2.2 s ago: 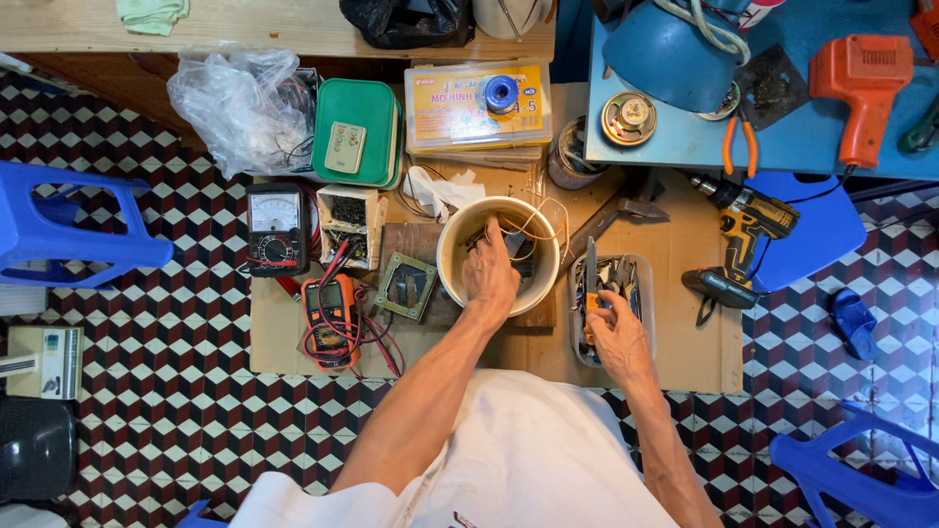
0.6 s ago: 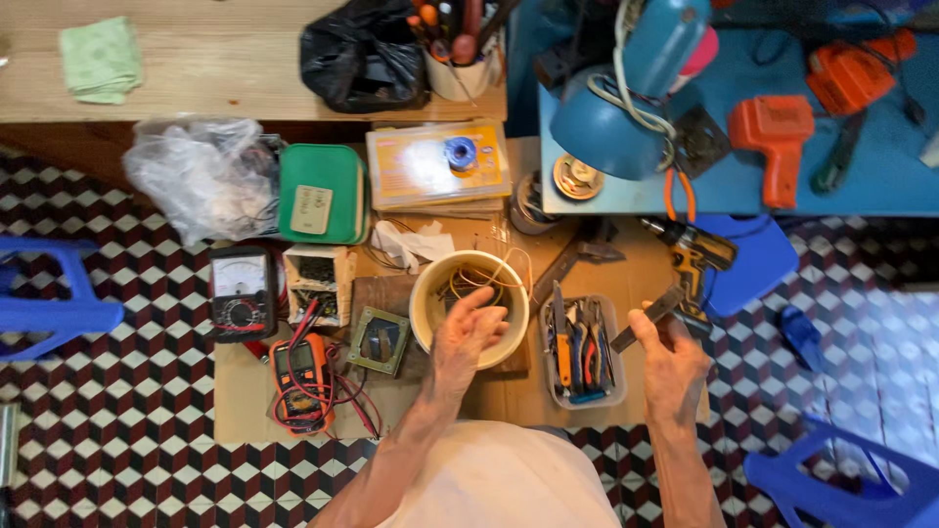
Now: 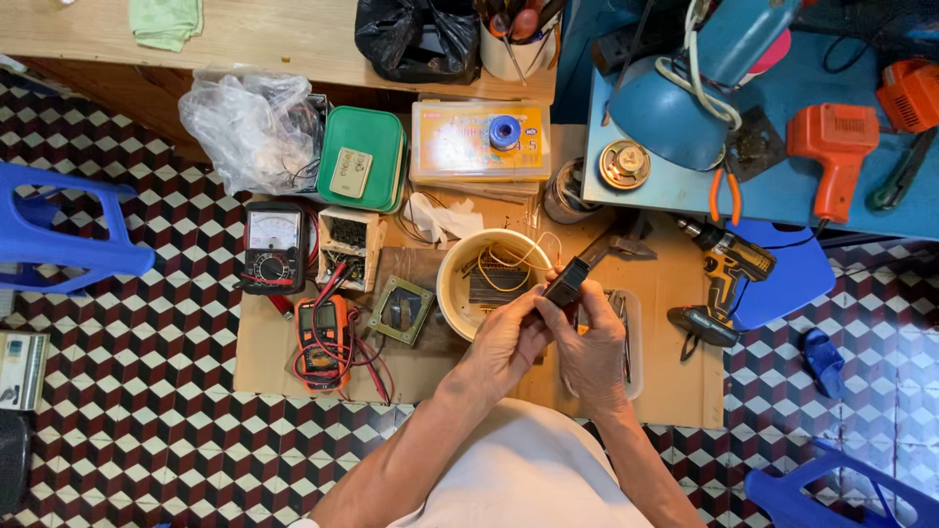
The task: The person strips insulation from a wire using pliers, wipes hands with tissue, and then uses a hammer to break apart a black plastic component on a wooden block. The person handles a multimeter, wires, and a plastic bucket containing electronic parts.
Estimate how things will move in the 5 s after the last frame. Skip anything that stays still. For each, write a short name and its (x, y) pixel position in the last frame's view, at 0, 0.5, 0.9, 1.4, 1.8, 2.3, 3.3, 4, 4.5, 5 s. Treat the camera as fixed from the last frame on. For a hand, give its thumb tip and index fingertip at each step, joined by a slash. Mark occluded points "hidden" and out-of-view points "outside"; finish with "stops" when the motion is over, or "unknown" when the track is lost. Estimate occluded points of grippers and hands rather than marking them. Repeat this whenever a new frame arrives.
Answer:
flat black stack of metal strips: (568, 283) (506, 208) (454, 127) (481, 153) stops
transformer with yellow wires: (497, 282) (497, 282) (497, 282) (497, 282) (497, 282) (497, 282) (513, 294) (507, 290) (502, 280) (610, 370)
cream plastic bucket: (494, 285) (494, 285) (494, 285) (494, 285) (504, 309) (520, 305) (521, 303) stops
left hand: (533, 292)/(553, 282) (462, 295)/(472, 283) (360, 389)/(371, 383) (431, 331)/(432, 318) (455, 329)/(449, 314) (473, 333)/(470, 316) (473, 330)/(471, 311) (473, 315)/(466, 300) stops
right hand: (543, 301)/(556, 275) (499, 222)/(516, 215) (452, 146)/(469, 136) (511, 189)/(518, 183) (507, 336)/(520, 322) (501, 324)/(510, 312) (484, 298)/(544, 280) (479, 300)/(540, 281) (484, 301)/(542, 273) (609, 382)/(674, 380)

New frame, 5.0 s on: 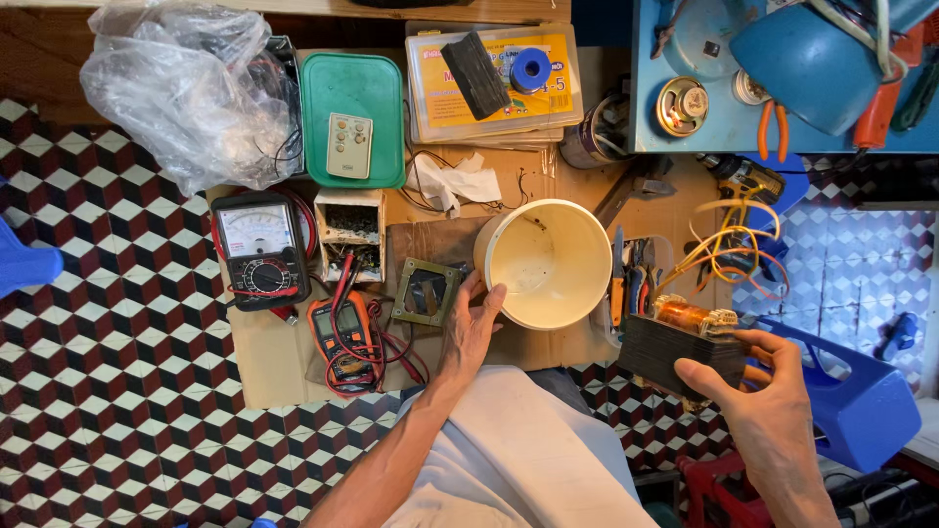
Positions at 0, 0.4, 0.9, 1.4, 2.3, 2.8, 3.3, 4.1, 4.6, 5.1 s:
transformer with yellow wires: (682, 349) (693, 373) (661, 371) (646, 360) (716, 344) (693, 310) (705, 333) stops
cream plastic bucket: (546, 264) (531, 269) (514, 280) (512, 279) (512, 279) (512, 279) (536, 272) (530, 261) stops
orange digital multimeter with leads: (343, 342) (343, 342) (343, 342) (343, 342) (343, 342) (343, 342) (343, 342) (319, 348) (336, 340) (333, 339)
wooden block: hidden hidden hidden hidden hidden hidden (303, 380) (298, 391) (290, 389) (221, 444)
left hand: (500, 293)/(482, 273) (500, 307)/(485, 284) (479, 304)/(466, 298) (451, 310)/(437, 290) (677, 371)/(697, 338) (499, 372)/(496, 366) (305, 405)/(263, 395) (331, 401)/(272, 364) (323, 417)/(256, 378) (251, 502)/(155, 460)
right hand: (689, 367)/(740, 343) (684, 383)/(737, 369) (655, 386)/(705, 372) (650, 372)/(694, 354) (713, 343)/(768, 345) (682, 312)/(733, 295) (561, 293)/(585, 273) (323, 390)/(334, 361) (363, 358)/(359, 366) (351, 373)/(347, 349)

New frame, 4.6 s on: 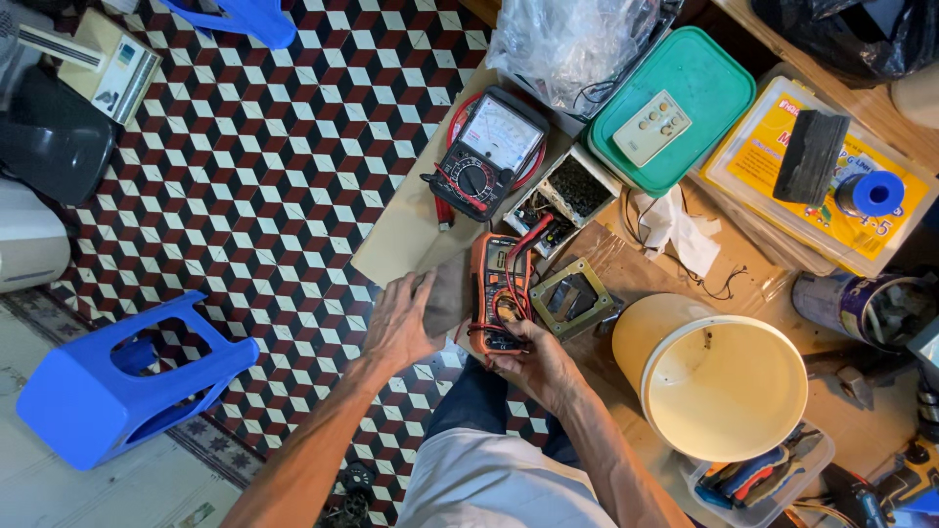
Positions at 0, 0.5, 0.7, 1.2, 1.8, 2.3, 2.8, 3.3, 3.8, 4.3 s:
orange digital multimeter with leads: (500, 292) (498, 289) (515, 323) stops
wooden block: (445, 298) (402, 305) (488, 335) (726, 485) (761, 453) (785, 444) (775, 421) (757, 399) (820, 479) (802, 479)
left hand: (445, 340)/(430, 266) (382, 365)/(361, 273) (447, 410)/(434, 301) (644, 481)/(758, 452) (720, 408)/(685, 325) (754, 418)/(729, 384) (724, 386)/(701, 364) (688, 343)/(683, 316) outside/(806, 521) outside
right hand: (514, 327)/(499, 328) (491, 328)/(499, 306) (577, 370)/(557, 356) (754, 516)/(770, 492) (801, 498)/(804, 474) (817, 491)/(825, 471) (833, 494)/(830, 473) (866, 513)/(855, 487) outside outside

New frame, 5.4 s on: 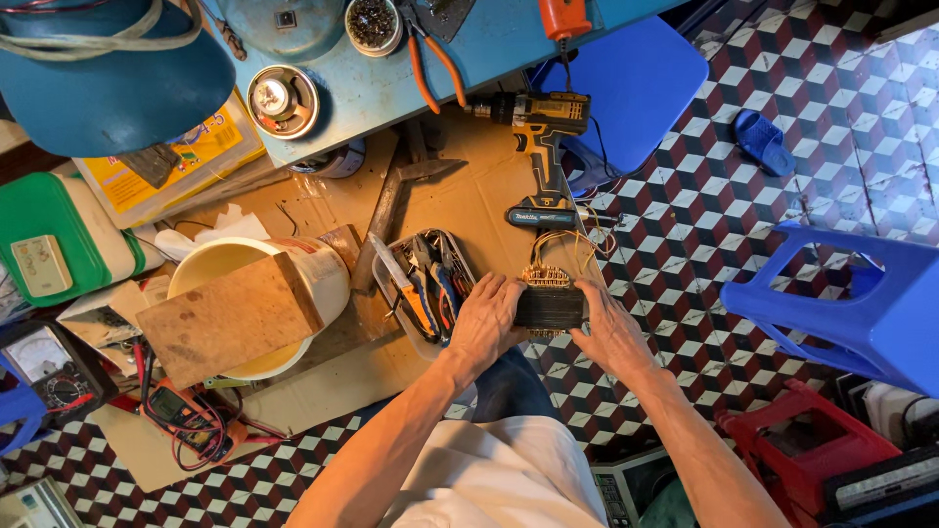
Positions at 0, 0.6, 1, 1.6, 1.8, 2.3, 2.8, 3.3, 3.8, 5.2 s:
transformer with yellow wires: (550, 305) (566, 346) (527, 325) (524, 324) (504, 325) (424, 359) stops
hammer with wooden handle: (387, 210) (387, 210) (387, 210) (387, 210) (387, 210) (406, 171) (359, 250) (396, 354) (359, 446) (459, 460)
black flat component pieces: hidden hidden hidden hidden hidden (274, 335) (274, 335) (274, 335) (304, 313) (167, 285)
square brass-colored metal frame: (199, 362) (199, 362) (199, 362) (199, 362) (199, 362) (199, 362) (199, 362) (191, 378) (189, 362) (109, 411)
left hand: (525, 333)/(519, 285) (525, 364)/(531, 318) (499, 319)/(503, 297) (493, 331)/(500, 289) (494, 338)/(482, 290) (262, 412)/(258, 409) (228, 368)/(200, 370) (198, 376)/(172, 367) (256, 347)/(234, 322) (56, 330)/(67, 315)
right hand: (571, 329)/(578, 282) (586, 372)/(598, 321) (550, 353)/(569, 308) (545, 351)/(566, 306) (541, 292)/(544, 250) (441, 169)/(436, 136) (394, 241)/(396, 208) (473, 317)/(476, 292) (411, 405)/(400, 386) (484, 426)/(459, 438)

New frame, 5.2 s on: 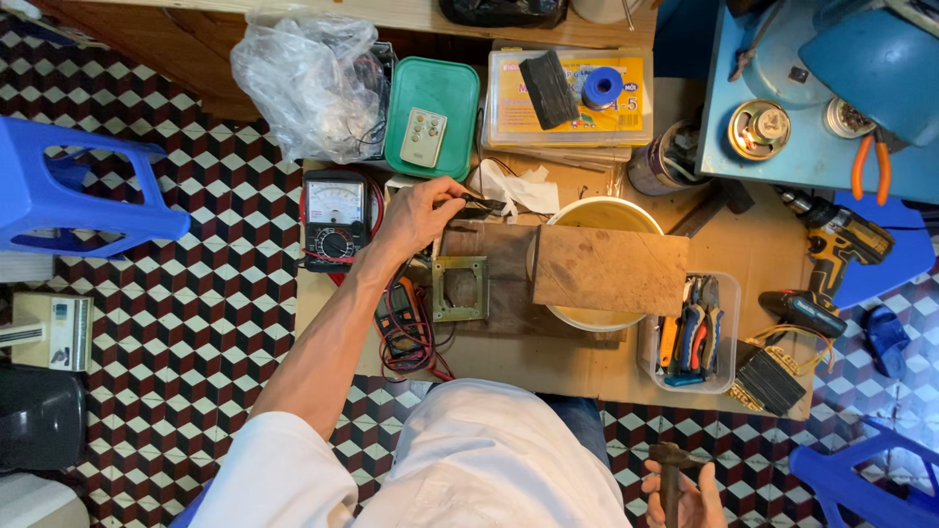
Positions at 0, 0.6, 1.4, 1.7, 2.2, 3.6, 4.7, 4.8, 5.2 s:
hammer with wooden handle: (671, 481) (720, 370) (662, 304) (688, 309) (682, 308) (633, 282) (701, 317) (701, 316) (658, 321)
black flat component pieces: (478, 205) (591, 266) (579, 274) (576, 273) (577, 272) (576, 273) (571, 260) stops
left hand: (464, 204)/(463, 195) (593, 239)/(591, 238) (569, 274)/(550, 271) (573, 267)/(549, 269) (571, 266)/(546, 270) (567, 265)/(545, 270) (583, 306)/(584, 290) (582, 314)/(587, 290) (565, 316)/(580, 281)
right hand: (706, 462)/(650, 461) (693, 396)/(683, 394) (649, 334)/(660, 300) (669, 336)/(687, 301) (663, 340)/(682, 305) (629, 321)/(643, 286) (680, 342)/(691, 318) (682, 344)/(692, 317) (646, 342)/(663, 305)

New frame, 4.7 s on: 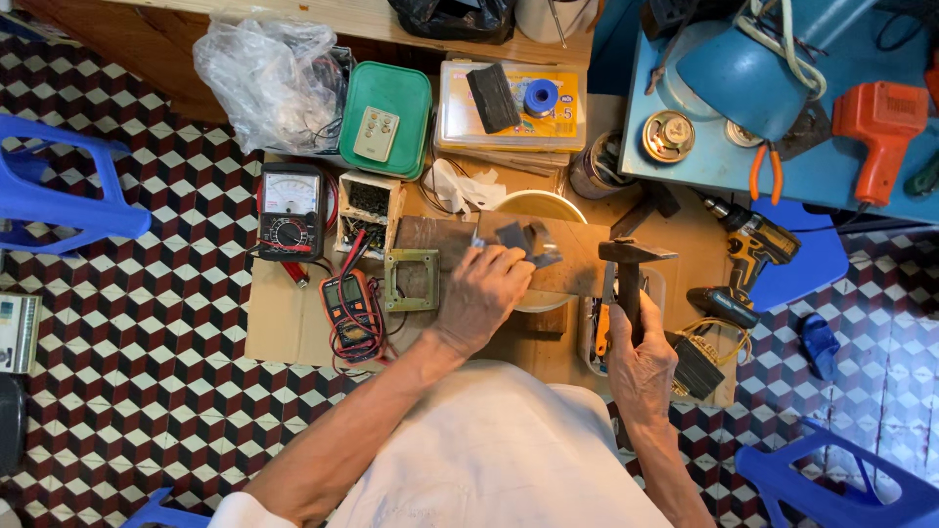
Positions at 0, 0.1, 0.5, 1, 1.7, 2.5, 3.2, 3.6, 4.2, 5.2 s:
hammer with wooden handle: (629, 285) (628, 284) (589, 285) (563, 275) (583, 277) (568, 243) (553, 253) (569, 268) (581, 275) (617, 256)
left hand: (528, 278)/(528, 262) (527, 287)/(531, 263) (513, 291)/(526, 257) (515, 289)/(522, 261) (509, 286)/(520, 257) (506, 290)/(519, 261) (509, 288)/(520, 258) (505, 298)/(516, 260) (497, 283)/(508, 257) (476, 254)/(466, 239)
right hand: (615, 311)/(626, 291) (615, 312)/(626, 290) (582, 309)/(596, 274) (563, 305)/(574, 274) (581, 307)/(588, 278) (563, 276)/(573, 248) (554, 275)/(561, 250) (566, 299)/(575, 276) (574, 303)/(587, 270) (594, 272)/(599, 269)

